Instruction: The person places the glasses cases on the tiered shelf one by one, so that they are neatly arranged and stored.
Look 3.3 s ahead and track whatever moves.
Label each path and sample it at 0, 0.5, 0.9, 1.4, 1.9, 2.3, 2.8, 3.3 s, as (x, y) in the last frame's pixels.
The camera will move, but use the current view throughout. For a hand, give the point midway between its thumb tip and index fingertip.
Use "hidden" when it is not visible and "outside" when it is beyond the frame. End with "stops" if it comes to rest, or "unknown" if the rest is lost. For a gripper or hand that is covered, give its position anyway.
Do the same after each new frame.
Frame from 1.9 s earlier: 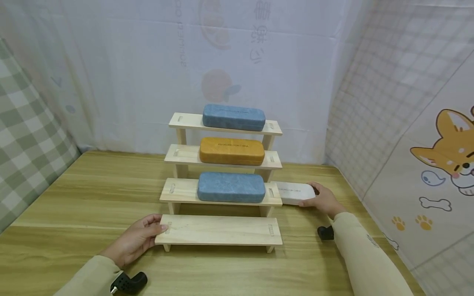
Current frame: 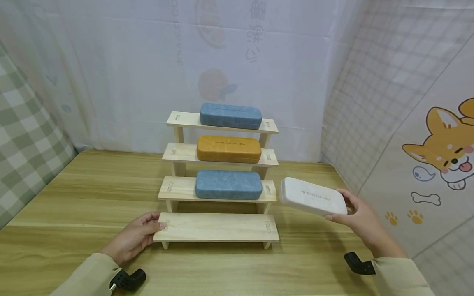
white glasses case: (314, 197) (296, 210) (275, 221) (252, 224) (236, 223) (232, 221) stops
right hand: (336, 203) (321, 215) (300, 223) (276, 227) (259, 225) (255, 224) stops

